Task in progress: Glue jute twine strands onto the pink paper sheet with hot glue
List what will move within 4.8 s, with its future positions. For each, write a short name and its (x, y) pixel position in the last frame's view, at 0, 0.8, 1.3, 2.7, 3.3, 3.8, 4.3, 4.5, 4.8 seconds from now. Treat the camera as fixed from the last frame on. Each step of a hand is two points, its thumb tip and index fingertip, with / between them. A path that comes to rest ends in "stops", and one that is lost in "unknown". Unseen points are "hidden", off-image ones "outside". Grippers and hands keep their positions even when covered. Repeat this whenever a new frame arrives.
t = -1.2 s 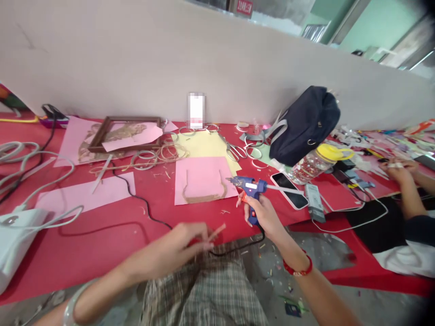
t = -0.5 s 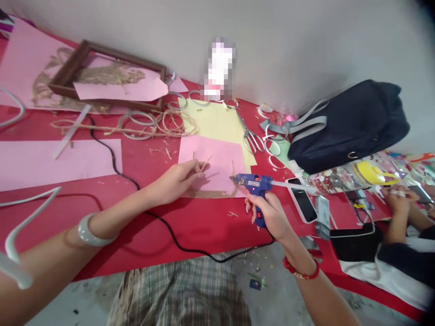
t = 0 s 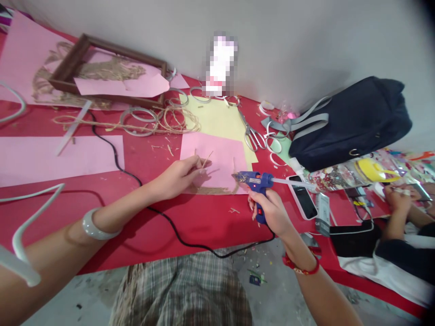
blue hot glue gun: (258, 186) (257, 185) (255, 185) (256, 190) (281, 199) (281, 186) (269, 195) stops
short jute twine strand: (207, 159) (208, 159) (208, 159) (208, 160) (207, 160) (215, 161) (230, 165) stops
left hand: (209, 169)/(198, 173) (209, 170)/(198, 175) (208, 170)/(198, 175) (207, 171)/(199, 175) (208, 171)/(199, 175) (213, 172)/(207, 175) (224, 168)/(220, 169) (222, 166)/(219, 169) (218, 164)/(218, 168)
right hand: (247, 190)/(250, 203) (244, 190)/(252, 205) (242, 189)/(250, 204) (243, 196)/(250, 211) (267, 202)/(258, 211) (274, 191)/(277, 187) (254, 165)/(253, 167) (236, 165)/(238, 165) (232, 167)/(237, 168)

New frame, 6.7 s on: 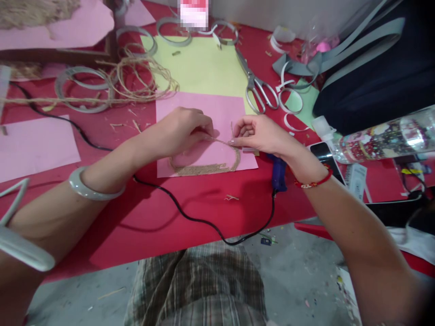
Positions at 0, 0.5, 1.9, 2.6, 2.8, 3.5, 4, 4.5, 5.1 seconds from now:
short jute twine strand: (223, 141) (222, 141) (222, 143) (221, 144) (221, 143) (224, 145) (223, 147) (223, 148) (223, 151)
left hand: (210, 135)/(212, 139) (208, 135)/(211, 139) (209, 142)/(211, 145) (214, 149)/(212, 155) (215, 151)/(214, 156) (216, 155)/(219, 159) (222, 157)/(218, 149) (226, 159)/(217, 148) (222, 167)/(220, 159)

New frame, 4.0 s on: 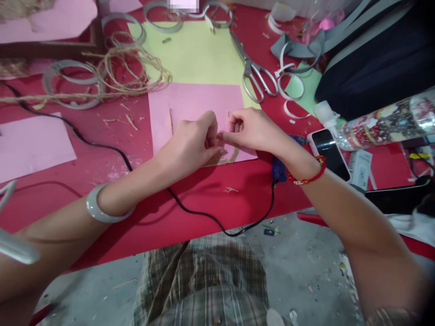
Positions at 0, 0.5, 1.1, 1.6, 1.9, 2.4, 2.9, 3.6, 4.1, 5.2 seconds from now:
blue hot glue gun: (279, 167) (279, 167) (279, 167) (279, 167) (279, 167) (279, 167) (279, 167) (286, 151) (332, 169) (274, 167)
left hand: (219, 150)/(215, 140) (223, 151)/(213, 139) (220, 159)/(217, 151) (217, 157)/(220, 161) (218, 157)/(223, 159) (218, 158)/(222, 160) (217, 155)/(219, 159) (215, 146)/(212, 147) (217, 150)/(215, 148) (216, 142)/(214, 139)
right hand: (219, 137)/(231, 135) (218, 139)/(231, 135) (219, 143)/(230, 136) (219, 144)/(230, 138) (220, 140)/(230, 137) (222, 136)/(231, 136) (285, 144)/(297, 146) (270, 160)/(285, 158) (306, 177)/(292, 177) (260, 180)/(254, 182)

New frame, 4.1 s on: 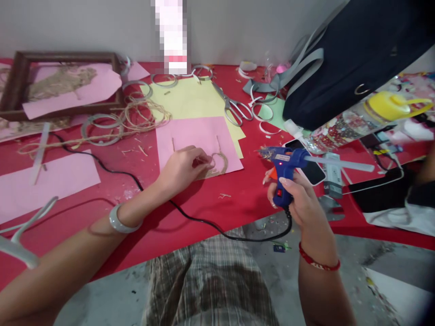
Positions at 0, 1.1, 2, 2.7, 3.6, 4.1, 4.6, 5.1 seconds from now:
blue hot glue gun: (285, 166) (249, 169) (249, 167) (273, 161) (258, 166) stops
silver scissors: (230, 104) (230, 104) (230, 104) (230, 104) (229, 103) (261, 114) (263, 165) (248, 159)
left hand: (210, 165)/(209, 164) (209, 159)/(207, 157) (214, 160)/(208, 158) (210, 155)/(210, 158) (216, 175)/(208, 155) (208, 164)/(206, 165) (203, 156)/(201, 158) (205, 155)/(202, 159)
right hand: (278, 176)/(270, 179) (244, 182)/(241, 186) (245, 180)/(241, 182) (265, 174)/(271, 164) (232, 115)/(234, 110) (253, 123)/(265, 122) (257, 167)/(265, 179) (260, 164)/(265, 157)

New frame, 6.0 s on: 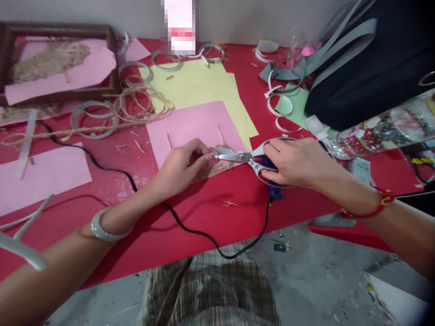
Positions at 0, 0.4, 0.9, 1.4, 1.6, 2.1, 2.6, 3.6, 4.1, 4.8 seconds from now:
blue hot glue gun: (272, 172) (272, 172) (272, 172) (272, 172) (272, 172) (272, 172) (272, 172) (272, 172) (276, 169) (246, 209)
silver scissors: (251, 158) (251, 159) (251, 161) (250, 162) (250, 163) (250, 162) (250, 162) (272, 110) stops
short jute twine strand: (213, 152) (213, 153) (213, 152) (213, 152) (212, 153) (212, 151) (212, 152) (188, 151) (172, 137) (175, 143)
pink paper sheet with twine design: (194, 140) (194, 140) (194, 140) (194, 140) (194, 140) (194, 140) (194, 140) (193, 149) (183, 155) (183, 155)
left hand: (211, 155)/(206, 158) (210, 156)/(206, 159) (212, 155)/(206, 159) (209, 155)/(204, 159) (209, 154)/(205, 159) (207, 154)/(203, 158) (206, 154)/(203, 158) (184, 159)/(187, 156) (165, 140)/(156, 144) (170, 149)/(173, 150)
right hand: (263, 164)/(267, 159) (261, 166)/(267, 162) (262, 170)/(266, 165) (261, 171)/(265, 167) (260, 172)/(264, 168) (260, 173)/(262, 166) (260, 173)/(265, 164) (276, 120)/(282, 113) (261, 168)/(284, 165) (256, 209)/(241, 216)

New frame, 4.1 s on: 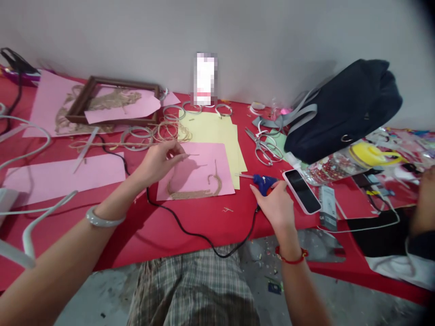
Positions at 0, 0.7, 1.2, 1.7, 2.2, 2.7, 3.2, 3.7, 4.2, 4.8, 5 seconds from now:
blue hot glue gun: (264, 185) (244, 204) (229, 197) (231, 201) (265, 200) (257, 184) stops
silver scissors: (261, 146) (261, 146) (261, 146) (261, 146) (261, 146) (261, 146) (262, 143) (254, 183) (242, 185) stops
short jute twine strand: (192, 155) (192, 160) (192, 159) (192, 160) (187, 158) (181, 163) stops
left hand: (189, 156)/(181, 158) (188, 163)/(189, 165) (188, 164)/(190, 164) (189, 164)/(189, 164) (183, 161)/(185, 160) (214, 187)/(205, 182) (211, 182)/(204, 182) (209, 182)/(208, 181) (208, 179)/(207, 182) stops
right hand: (253, 186)/(271, 185) (248, 208)/(238, 216) (233, 200)/(223, 206) (234, 204)/(223, 209) (262, 207)/(261, 207) (268, 174)/(273, 178) (267, 151)/(271, 148) (265, 189)/(269, 180) (253, 191)/(257, 182) (250, 191)/(254, 182) (250, 191)/(253, 181)

